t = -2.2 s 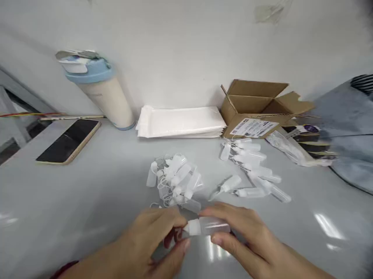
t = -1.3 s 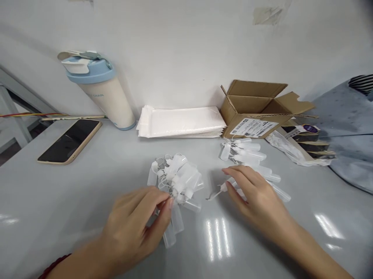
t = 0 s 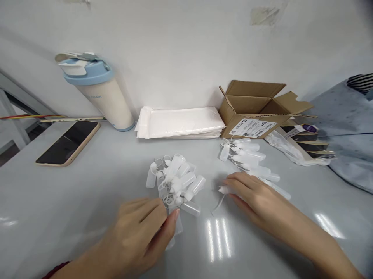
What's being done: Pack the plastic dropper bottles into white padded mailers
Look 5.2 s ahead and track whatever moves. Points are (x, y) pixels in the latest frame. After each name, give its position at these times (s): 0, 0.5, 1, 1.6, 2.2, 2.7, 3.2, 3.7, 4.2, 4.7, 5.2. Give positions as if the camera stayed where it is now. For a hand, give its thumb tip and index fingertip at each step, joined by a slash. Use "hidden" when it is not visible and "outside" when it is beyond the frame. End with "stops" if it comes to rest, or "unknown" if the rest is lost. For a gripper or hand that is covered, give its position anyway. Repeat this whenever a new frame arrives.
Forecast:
small translucent dropper bottle: (230, 189) (221, 206) (219, 214) (216, 237) (215, 235) (214, 236) (214, 235) (212, 237) (210, 233) (206, 238) (207, 238)
left hand: (170, 209)/(157, 239) (177, 221)/(182, 208) (180, 225)/(188, 228) (182, 225)/(187, 234) (182, 229)/(185, 239) (184, 228)/(185, 240) (184, 231)/(186, 242) (185, 233)/(188, 245) (182, 229)/(189, 240) (182, 234)/(187, 247) (183, 234)/(190, 244)
right hand: (235, 192)/(220, 188) (230, 213)/(211, 201) (228, 216)/(209, 210) (220, 236)/(204, 229) (218, 234)/(203, 229) (215, 236)/(200, 227) (217, 240)/(201, 223) (214, 242)/(197, 228) (212, 237)/(196, 225) (208, 243)/(192, 228) (209, 246)/(193, 233)

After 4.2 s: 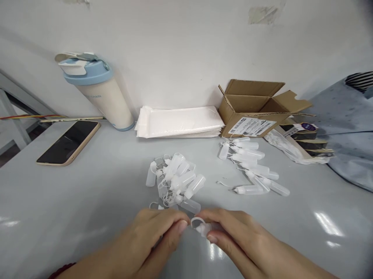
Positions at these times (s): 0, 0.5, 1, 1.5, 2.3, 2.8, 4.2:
small translucent dropper bottle: (209, 229) (206, 235) (206, 235) (205, 233) (207, 227) (205, 230) (204, 237)
left hand: (181, 226)/(188, 237) (182, 232)/(187, 244) (183, 232)/(189, 241) (182, 232)/(188, 239) (186, 227)/(189, 215) (184, 223)/(189, 231) (188, 235)/(184, 250)
right hand: (211, 234)/(196, 222) (207, 240)/(191, 225) (208, 243)/(192, 230) (208, 239)/(195, 227) (210, 232)/(197, 220) (207, 236)/(194, 223) (207, 244)/(193, 229)

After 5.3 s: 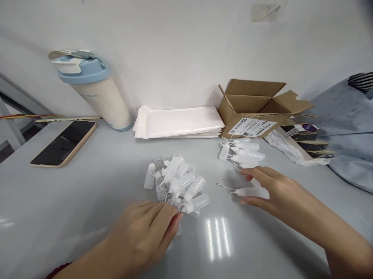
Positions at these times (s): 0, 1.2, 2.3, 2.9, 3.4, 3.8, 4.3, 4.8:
small translucent dropper bottle: (252, 193) (215, 224) (213, 233) (213, 235) (212, 236) (209, 238) (207, 235) (206, 238)
left hand: (173, 213)/(176, 224) (174, 219)/(182, 200) (180, 228)/(191, 228) (179, 231)/(191, 230) (176, 232)/(189, 229) (175, 235)/(192, 232) (178, 232)/(187, 234) (180, 231)/(189, 239)
right hand: (243, 195)/(241, 177) (222, 233)/(202, 216) (222, 243)/(202, 226) (221, 245)/(201, 229) (221, 244)/(202, 229) (217, 247)/(201, 235) (216, 243)/(199, 230) (212, 249)/(197, 238)

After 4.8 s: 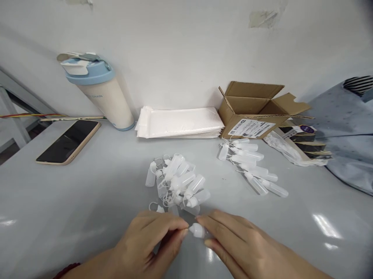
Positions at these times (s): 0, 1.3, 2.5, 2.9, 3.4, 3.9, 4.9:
small translucent dropper bottle: (205, 232) (206, 228) (205, 227) (166, 158) (161, 161) stops
small translucent dropper bottle: (224, 152) (224, 152) (224, 152) (224, 152) (224, 152) (222, 155) (228, 174)
left hand: (180, 225)/(189, 233) (178, 222)/(185, 227) (176, 229)/(186, 231) (147, 176)/(147, 181) (154, 182)/(154, 184) stops
right hand: (211, 242)/(197, 233) (216, 240)/(201, 223) (217, 236)/(200, 223) (219, 194)/(217, 169) (223, 171)/(222, 159) (224, 172)/(219, 163) (227, 178)/(221, 170)

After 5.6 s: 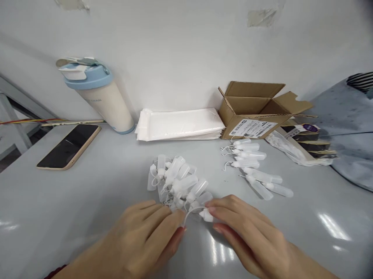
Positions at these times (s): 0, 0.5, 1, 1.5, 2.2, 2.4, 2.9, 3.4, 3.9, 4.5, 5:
small translucent dropper bottle: (212, 216) (206, 227) (207, 229) (207, 229) (207, 232) (206, 232) (206, 222) (209, 217) (208, 224) (206, 217) (205, 221)
left hand: (179, 224)/(184, 222) (181, 227)/(188, 229) (181, 228)/(188, 226) (182, 231)/(188, 227) (179, 235)/(188, 229) (177, 232)/(188, 229) unknown
right hand: (221, 228)/(208, 214) (217, 234)/(202, 225) (220, 236)/(204, 228) (218, 240)/(203, 232) unknown

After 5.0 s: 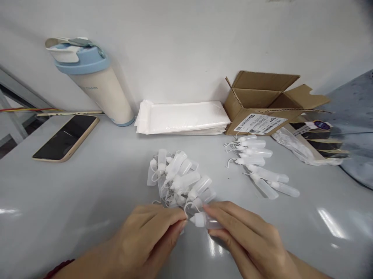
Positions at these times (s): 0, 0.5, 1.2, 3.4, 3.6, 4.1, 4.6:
small translucent dropper bottle: (208, 221) (207, 224) (175, 165) stops
small translucent dropper bottle: (251, 160) (251, 160) (250, 160) (216, 220) (217, 225) (221, 232) (221, 234)
left hand: (180, 222)/(189, 229) (180, 221)/(190, 232) (157, 176)/(155, 180) (182, 226)/(183, 239) (180, 219)/(183, 235) (184, 222)/(179, 249) (185, 222)/(177, 251)
right hand: (219, 232)/(203, 210) (216, 236)/(201, 211) (251, 164)/(247, 158) (221, 229)/(207, 212) (223, 234)/(208, 216) (220, 244)/(211, 216) (222, 251)/(213, 220)

